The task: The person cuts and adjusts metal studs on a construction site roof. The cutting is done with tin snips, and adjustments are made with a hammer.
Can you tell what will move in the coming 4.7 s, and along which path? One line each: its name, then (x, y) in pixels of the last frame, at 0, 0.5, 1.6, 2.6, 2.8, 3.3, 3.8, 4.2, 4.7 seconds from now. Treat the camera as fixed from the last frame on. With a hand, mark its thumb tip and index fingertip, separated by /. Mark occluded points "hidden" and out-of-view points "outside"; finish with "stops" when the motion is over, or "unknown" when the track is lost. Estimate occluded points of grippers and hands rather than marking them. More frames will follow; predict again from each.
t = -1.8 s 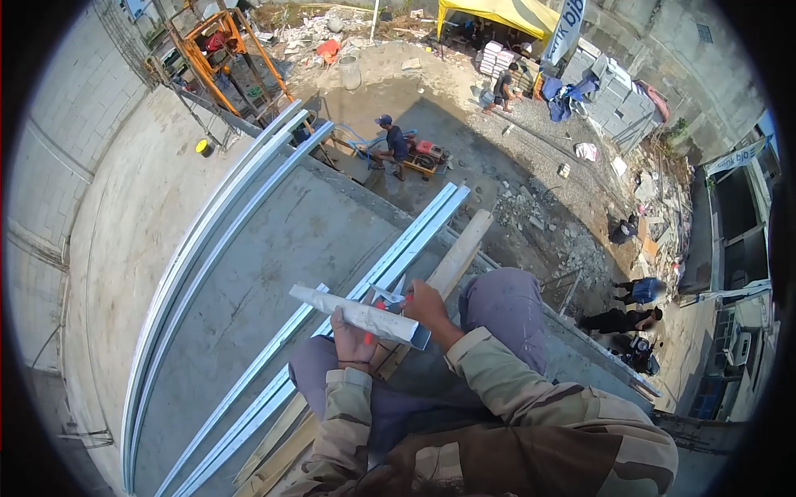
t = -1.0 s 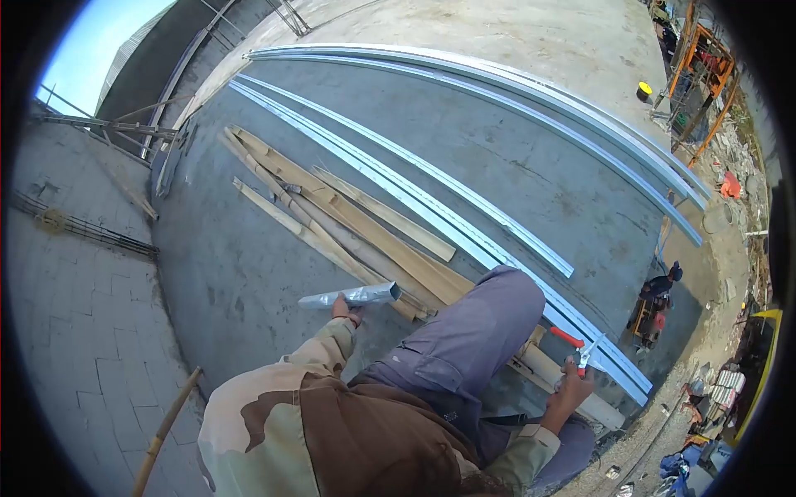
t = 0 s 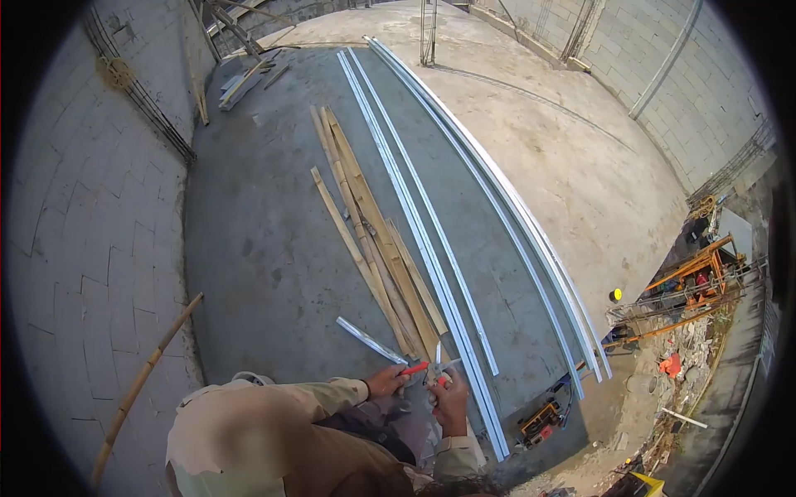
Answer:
red-handled tin snips: (433, 370) (323, 310) (303, 100) (308, 53) (313, 20) (312, 37) (303, 24) (318, 19) (327, 40)
long hollow metal stud: (427, 199) (427, 199) (427, 199) (427, 199) (427, 199) (427, 199) (427, 199) (427, 199) (354, 52)
left hand: (410, 378)/(408, 381) (314, 330)/(319, 336) (175, 10)/(176, 6) outside outside outside (336, 8)/(336, 11) (344, 21)/(345, 23) (348, 51)/(354, 51)
right hand: (430, 385)/(441, 369) (305, 319)/(308, 310) (294, 102)/(303, 105) (304, 53)/(307, 56) (307, 21)/(314, 22) (310, 35)/(309, 39) (304, 22)/(301, 25) (321, 17)/(319, 19) (330, 38)/(329, 39)

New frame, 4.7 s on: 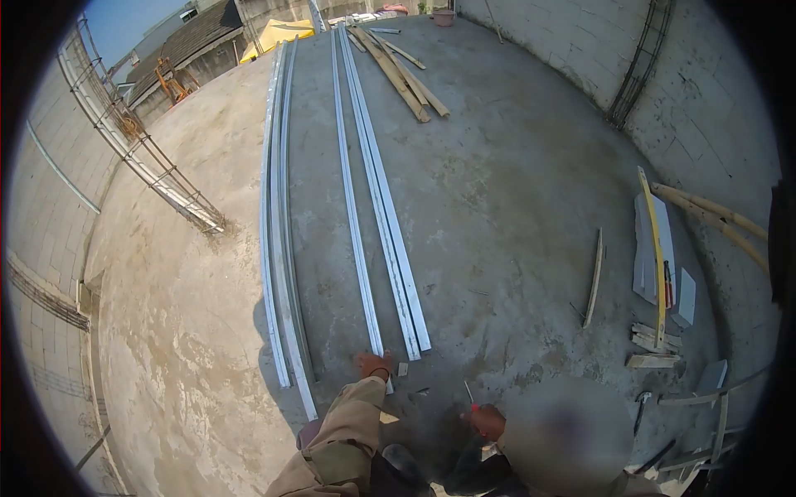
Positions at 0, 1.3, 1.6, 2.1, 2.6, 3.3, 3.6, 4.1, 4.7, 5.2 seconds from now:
red-handled tin snips: (473, 404) (498, 360) (505, 375) (502, 377) (495, 394) (439, 417) (438, 410) (433, 414) (436, 407) (434, 406)
long hollow metal stud: (347, 168) (457, 114) (468, 103) (464, 125) (397, 221) (400, 300) stops
left hand: (385, 353)/(365, 353) (445, 128)/(472, 118) (453, 118)/(476, 109) (460, 143)/(492, 151) (406, 310)/(433, 303) (417, 338)/(423, 340) (416, 338)/(421, 342) (396, 337)/(423, 338) (411, 336)/(423, 343) (410, 338)/(423, 346)
right hand: (461, 415)/(467, 417) (484, 366)/(485, 367) (490, 383)/(489, 384) (485, 385)/(487, 386) (493, 400)/(480, 399) (434, 435)/(431, 428) (430, 423)/(424, 415) (423, 429)/(420, 421) (427, 422)/(427, 419) (427, 418)/(426, 415)

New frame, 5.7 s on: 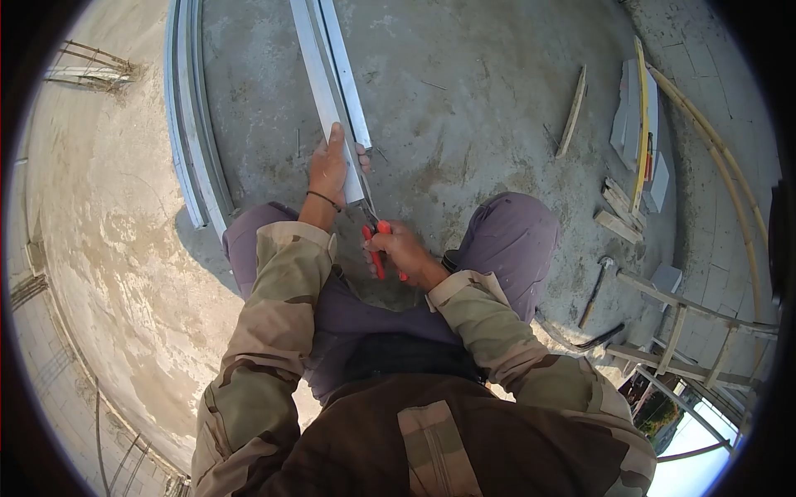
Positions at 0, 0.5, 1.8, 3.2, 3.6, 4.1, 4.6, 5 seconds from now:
red-handled tin snips: (376, 225) (374, 227) (376, 227) (377, 229) (376, 232) (376, 231) (376, 225) (410, 254)
long hollow metal stud: (322, 81) (323, 82) (322, 73) (321, 70) (320, 69) (320, 68) (321, 62) (312, 50)
left hand: (337, 122)/(354, 137) (337, 122)/(355, 137) (342, 130)/(356, 143) (339, 125)/(351, 140) (341, 126)/(353, 141) (339, 129)/(353, 142) (340, 129)/(356, 143) (322, 115)/(353, 126)
right hand: (367, 241)/(370, 246) (365, 243)/(369, 250) (367, 245)/(368, 245) (372, 250)/(370, 245) (368, 251)/(367, 254) (368, 249)/(369, 252) (367, 246)/(368, 246) (412, 270)/(412, 257)

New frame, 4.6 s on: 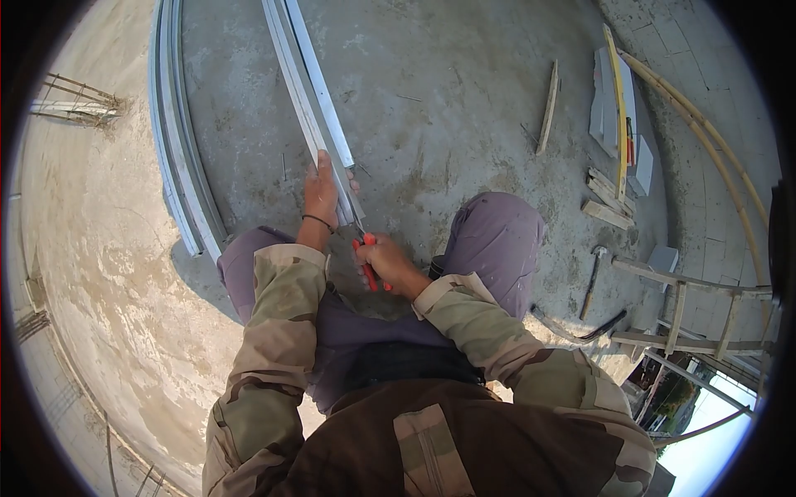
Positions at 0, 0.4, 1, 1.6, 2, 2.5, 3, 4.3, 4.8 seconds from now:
red-handled tin snips: (363, 237) (397, 261) (389, 207) (392, 193) (386, 183) (379, 256) (371, 241) stops
long hollow metal stud: (297, 87) (288, 76) (265, 77) (263, 78) (264, 77) (293, 80) (297, 90) stops
left hand: (320, 149)/(338, 161) (302, 137)/(332, 145) (279, 134)/(316, 137) (281, 137)/(316, 143) (283, 139)/(316, 144) (313, 134)/(336, 143) (323, 133)/(336, 146) stops
right hand: (356, 258)/(357, 258) (400, 277)/(399, 263) (413, 213)/(401, 189) (415, 201)/(409, 192) (412, 204)/(395, 196) (378, 287)/(370, 275) (364, 261)/(364, 261) stops

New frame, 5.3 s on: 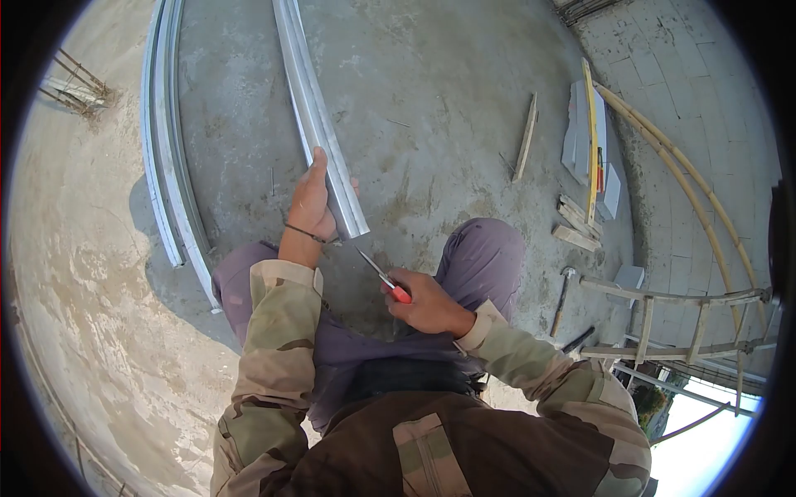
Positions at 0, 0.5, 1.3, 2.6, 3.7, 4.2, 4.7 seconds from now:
red-handled tin snips: (388, 282) (396, 275) (365, 255) (364, 253) (421, 237) (398, 223) (402, 205)
right hand: (392, 300)/(390, 287) (403, 295)/(400, 279) (360, 280)/(352, 270) (355, 273)/(356, 272) (437, 248)/(439, 223) (418, 227)/(416, 207) (440, 215)/(433, 210)

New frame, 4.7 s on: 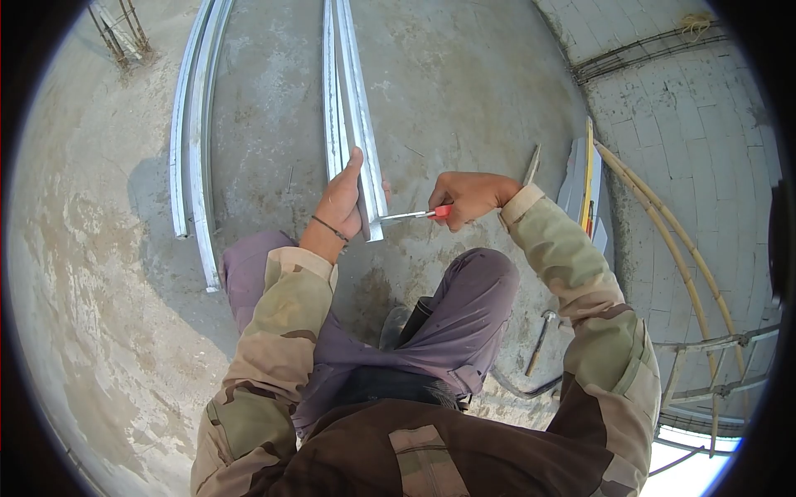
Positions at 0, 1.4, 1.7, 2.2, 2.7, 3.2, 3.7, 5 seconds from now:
red-handled tin snips: (425, 214) (388, 266) (390, 267) (386, 268) (385, 261) (384, 263) (387, 273) (430, 236)
long hollow metal stud: (356, 97) (361, 111) (360, 112) (360, 109) (359, 100) (357, 99) (360, 93) (358, 90)
left hand: (356, 147)/(376, 168) (378, 161)/(369, 172) (379, 161)/(370, 173) (378, 161)/(370, 173) (376, 164)/(368, 174) (376, 163)/(369, 174) (374, 157)/(373, 170) (360, 145)/(380, 160)
right hand: (458, 227)/(451, 222) (381, 284)/(381, 282) (382, 283)/(383, 285) (376, 284)/(376, 287) (376, 278)/(376, 281) (372, 279)/(374, 282) (379, 294)/(379, 293) (448, 242)/(447, 228)

